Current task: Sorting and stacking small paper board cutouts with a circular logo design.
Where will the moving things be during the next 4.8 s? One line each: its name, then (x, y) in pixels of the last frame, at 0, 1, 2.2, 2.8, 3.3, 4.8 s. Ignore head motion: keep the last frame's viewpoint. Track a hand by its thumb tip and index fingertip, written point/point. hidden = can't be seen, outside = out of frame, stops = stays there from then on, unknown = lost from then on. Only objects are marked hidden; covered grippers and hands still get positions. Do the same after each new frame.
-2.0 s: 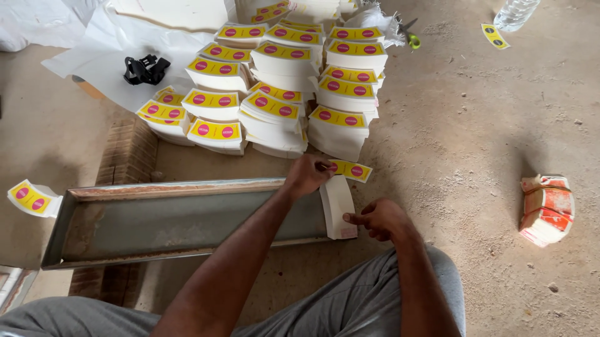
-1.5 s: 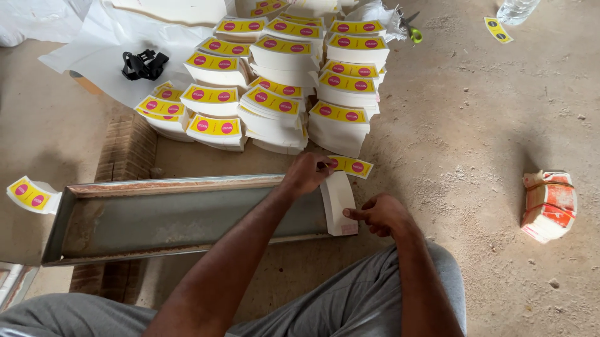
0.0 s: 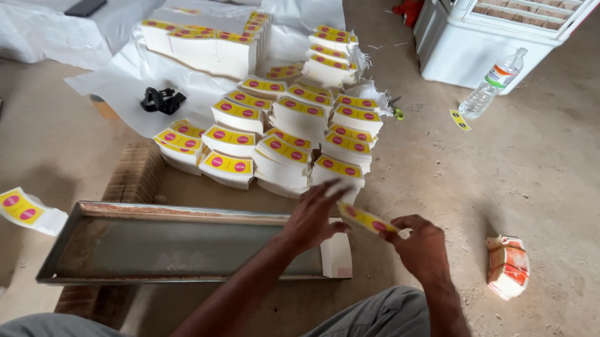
single yellow logo cutout: (367, 220) (333, 240) (324, 227) hidden hidden hidden
left hand: (346, 225)/(345, 189) (334, 237)/(325, 236) (326, 234)/(316, 234) (322, 226)/(316, 230) (322, 218)/(326, 218) (294, 218)/(286, 205)
right hand: (383, 232)/(396, 225) (356, 223)/(354, 221) (365, 220)/(365, 223) (359, 226)/(363, 232) (358, 228)/(362, 234) (350, 166)/(356, 169)

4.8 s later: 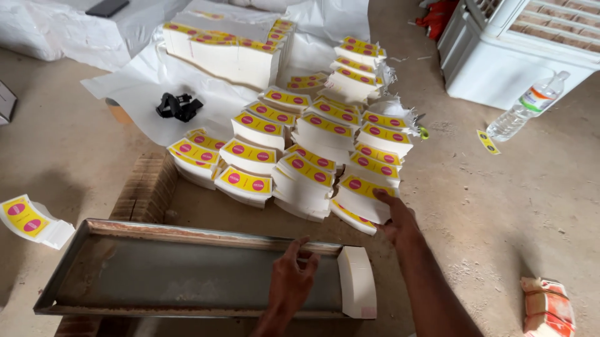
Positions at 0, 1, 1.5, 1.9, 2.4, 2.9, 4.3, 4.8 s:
thick stack of yellow logo cutouts: (364, 197) outside outside outside outside outside (356, 288) (334, 278)
left hand: (318, 254)/(308, 236) outside outside outside outside outside (365, 318)/(342, 288) (353, 294)/(310, 263)
right hand: (377, 194)/(381, 196) outside outside outside outside outside (404, 293)/(411, 254) (380, 279)/(388, 279)

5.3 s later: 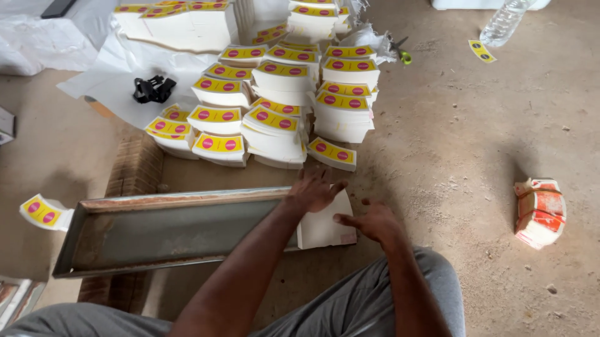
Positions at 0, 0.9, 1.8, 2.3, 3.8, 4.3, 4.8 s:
thin stack of yellow logo cutouts: (332, 154) (332, 154) (332, 154) (334, 160) (375, 244) (446, 300) (444, 292)
left hand: (343, 181)/(327, 163) (332, 186)/(331, 178) (325, 187)/(329, 182) (300, 197)/(300, 186) (350, 249)/(349, 223) (421, 295)/(446, 268) (430, 292)/(448, 265)
right hand: (336, 217)/(364, 203) (334, 228)/(363, 197) (339, 213)/(362, 203) (331, 166)/(341, 151) (407, 253)/(426, 213) (471, 334)/(490, 308) (470, 327)/(492, 303)

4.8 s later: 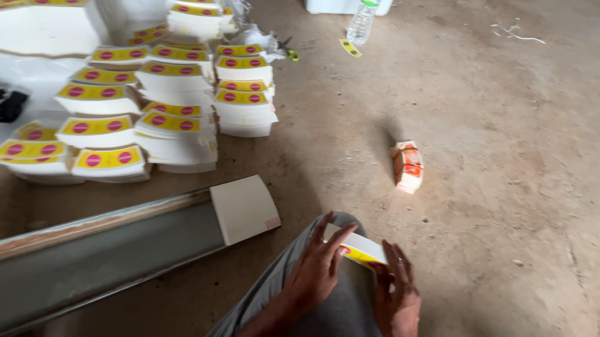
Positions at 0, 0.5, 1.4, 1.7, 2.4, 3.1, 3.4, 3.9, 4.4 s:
thin stack of yellow logo cutouts: (358, 248) (352, 247) (201, 224) (212, 225) (214, 238) stops
uneven stack of yellow logo cutouts: (172, 129) (172, 129) (172, 129) (172, 129) (172, 129) (172, 129) (172, 129) (165, 145) (163, 140)
left hand: (346, 250)/(354, 224) (332, 257)/(342, 223) (205, 231)/(194, 235) (215, 228)/(204, 238) (229, 202)/(213, 182) (156, 204)/(146, 193) (151, 203)/(136, 190) (147, 199)/(128, 189) (149, 199)/(130, 187)
right hand: (381, 268)/(391, 243) (373, 262)/(384, 241) (259, 202)/(263, 193) (261, 202)/(267, 197) (229, 239)/(245, 199) (194, 157)/(211, 166) (160, 140)/(192, 147) (156, 145)/(198, 138) (154, 144)/(185, 140)

